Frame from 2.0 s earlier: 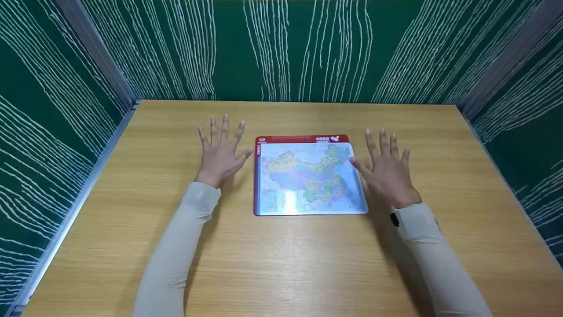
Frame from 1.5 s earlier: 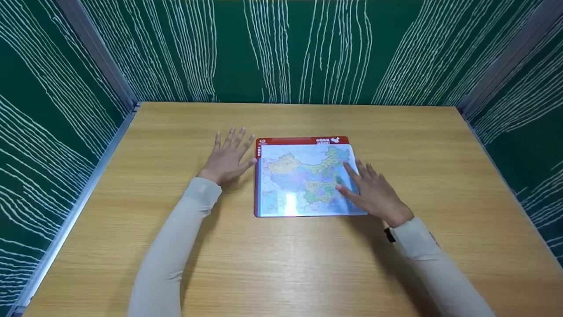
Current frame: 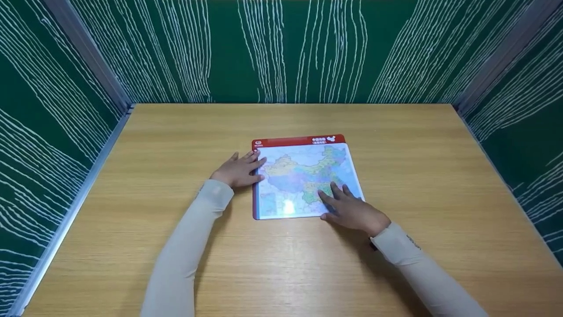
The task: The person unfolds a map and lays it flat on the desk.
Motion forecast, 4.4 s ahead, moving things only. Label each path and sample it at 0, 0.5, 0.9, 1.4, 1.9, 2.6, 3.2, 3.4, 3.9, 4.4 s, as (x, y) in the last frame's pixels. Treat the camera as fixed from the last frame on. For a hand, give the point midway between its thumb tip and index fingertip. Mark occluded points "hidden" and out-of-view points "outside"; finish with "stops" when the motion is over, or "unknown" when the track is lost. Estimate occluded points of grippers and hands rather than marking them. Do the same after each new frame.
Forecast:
right hand: (332, 203) (334, 199) (336, 198) (338, 195) (340, 191) unknown

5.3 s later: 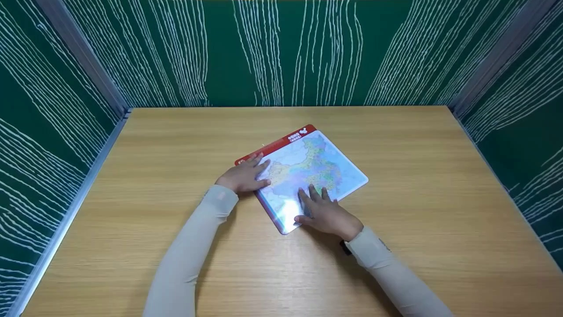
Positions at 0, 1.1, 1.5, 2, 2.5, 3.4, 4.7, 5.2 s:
right hand: (309, 203) (313, 206) (315, 205) (319, 204) (321, 202) (322, 201) (306, 204) (302, 211)

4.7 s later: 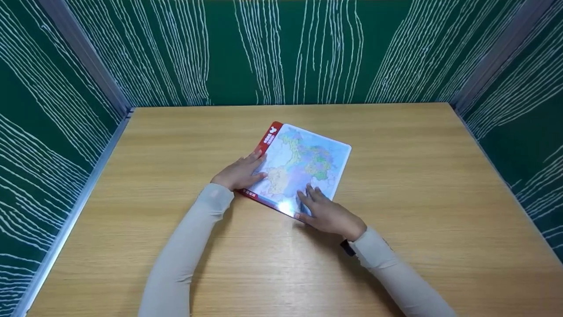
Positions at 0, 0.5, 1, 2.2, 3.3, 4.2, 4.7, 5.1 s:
right hand: (307, 201) (304, 208) (306, 207) (319, 199) (323, 197) stops

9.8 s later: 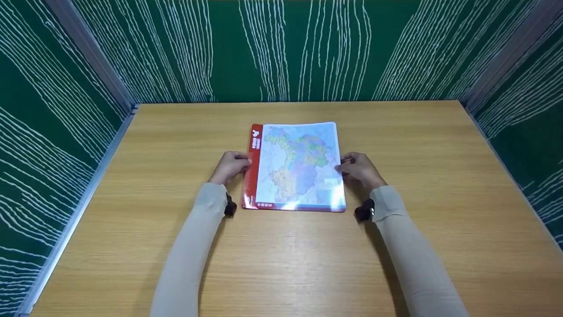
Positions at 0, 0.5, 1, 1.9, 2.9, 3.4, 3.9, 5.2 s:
left hand: (262, 158) (260, 162) (260, 164) (258, 164) (253, 164) stops
right hand: (349, 163) (348, 163) (349, 163) (351, 163) (358, 163) (359, 164) (360, 164) (364, 164)

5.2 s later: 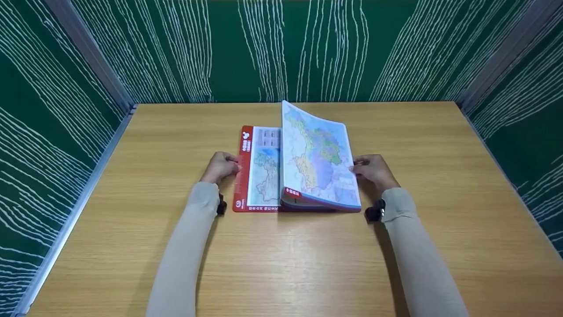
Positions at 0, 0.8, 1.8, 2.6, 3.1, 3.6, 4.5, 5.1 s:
left hand: (251, 165) (245, 165) (238, 165) (231, 165) (231, 165) (228, 166) (222, 166) (219, 166)
right hand: (362, 164) (367, 164) (374, 165) (379, 165) (379, 165) (381, 165) stops

